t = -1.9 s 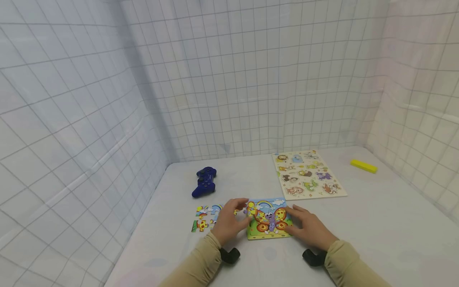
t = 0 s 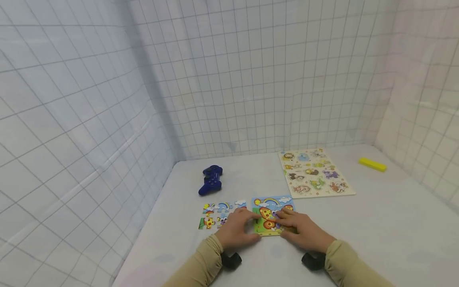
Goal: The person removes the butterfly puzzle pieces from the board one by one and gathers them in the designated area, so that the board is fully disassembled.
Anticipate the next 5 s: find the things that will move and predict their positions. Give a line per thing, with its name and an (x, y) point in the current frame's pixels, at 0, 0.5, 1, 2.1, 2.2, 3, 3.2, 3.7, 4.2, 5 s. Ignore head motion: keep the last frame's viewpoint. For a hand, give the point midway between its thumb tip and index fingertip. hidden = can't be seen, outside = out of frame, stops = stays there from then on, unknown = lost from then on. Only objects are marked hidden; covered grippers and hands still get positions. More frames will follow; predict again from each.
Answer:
green corner puzzle piece with orange arc: (259, 228) (260, 227) (265, 223) (213, 228) (202, 235) (204, 241) stops
left hand: (254, 226) (256, 225) (257, 221) (206, 230) (195, 236) (201, 231) (228, 228) (269, 220) stops
right hand: (270, 226) (268, 226) (268, 226) (268, 226) (269, 226) (269, 226) (269, 227) (271, 228) (279, 225) (280, 226)

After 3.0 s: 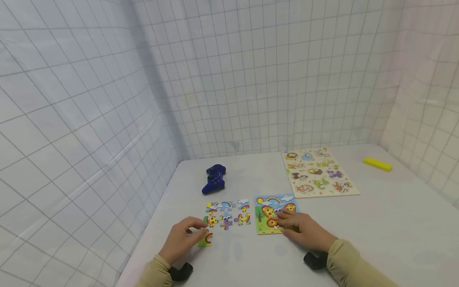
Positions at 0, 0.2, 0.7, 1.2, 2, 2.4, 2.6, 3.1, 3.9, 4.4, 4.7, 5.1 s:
left hand: (204, 230) (230, 226) (271, 219) (270, 222) (269, 221) stops
right hand: (271, 225) (271, 226) (273, 228) (281, 225) stops

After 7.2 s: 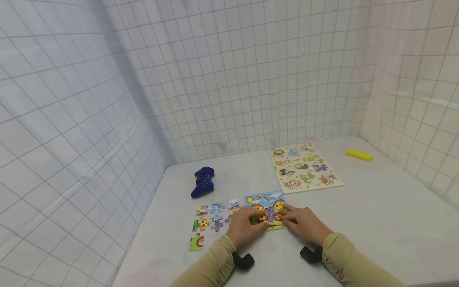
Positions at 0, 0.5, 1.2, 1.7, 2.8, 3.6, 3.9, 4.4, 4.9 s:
purple butterfly body puzzle piece: (269, 218) (268, 218) (266, 215) (263, 209) (235, 203) (209, 214) (216, 227) (216, 236) (218, 238)
left hand: (260, 218) (259, 217) (257, 211) (255, 208) (226, 204) (199, 215) (205, 228) (205, 238) (207, 241)

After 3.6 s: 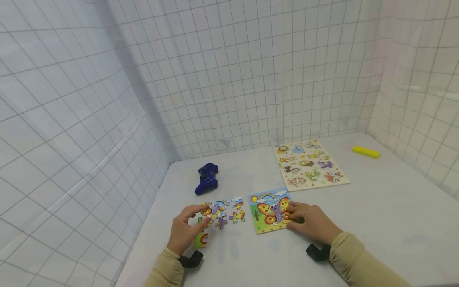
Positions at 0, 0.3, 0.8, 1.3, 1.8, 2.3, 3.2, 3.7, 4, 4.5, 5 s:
purple butterfly body puzzle piece: (213, 212) (219, 226) (220, 235) stops
corner puzzle piece with orange wing: (285, 219) (285, 219) (285, 219) (285, 219) (285, 219) (284, 220) (286, 219) (287, 219) (287, 218) (268, 218) (238, 225)
left hand: (203, 213) (209, 226) (209, 236) (211, 239) (259, 224) (275, 217) (273, 213) (273, 210) (273, 209) (256, 212) (227, 223)

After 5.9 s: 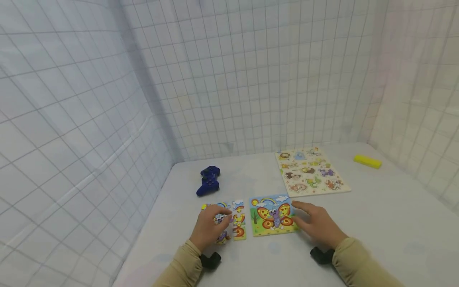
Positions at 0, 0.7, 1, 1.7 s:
left hand: (225, 215) (245, 203) stops
right hand: (283, 212) (267, 199) stops

